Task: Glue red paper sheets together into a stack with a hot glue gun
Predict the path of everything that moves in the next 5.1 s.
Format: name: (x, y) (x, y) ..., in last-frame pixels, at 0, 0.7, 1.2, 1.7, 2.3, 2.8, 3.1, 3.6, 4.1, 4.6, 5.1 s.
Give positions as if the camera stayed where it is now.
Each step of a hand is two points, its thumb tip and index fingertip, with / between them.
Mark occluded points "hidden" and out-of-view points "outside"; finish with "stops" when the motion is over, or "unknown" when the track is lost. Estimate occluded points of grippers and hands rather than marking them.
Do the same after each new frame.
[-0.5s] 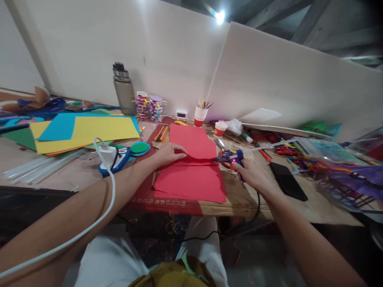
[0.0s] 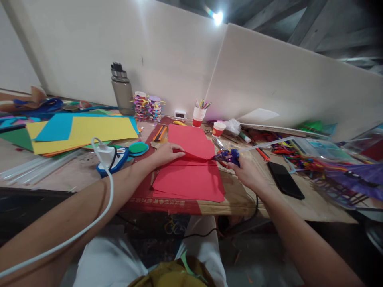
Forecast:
blue hot glue gun: (230, 157) (234, 159) (256, 149) (249, 153) stops
left hand: (184, 154)/(184, 154) (185, 158)/(186, 158) (185, 160)/(186, 159) (185, 150)/(186, 161) (185, 162)/(193, 158) (195, 178)/(202, 164) (194, 177)/(202, 165) (193, 180)/(202, 167) (193, 178)/(201, 164) (188, 163)/(187, 150) (188, 162)/(186, 147)
right hand: (229, 162)/(228, 160) (232, 165)/(234, 170) (251, 149)/(255, 155) (248, 151)/(252, 152) (207, 173)/(204, 159) (202, 179)/(199, 162) (212, 177)/(208, 164) (211, 173)/(209, 160) (210, 175)/(206, 163) (194, 148)/(195, 138) (189, 152)/(192, 144)

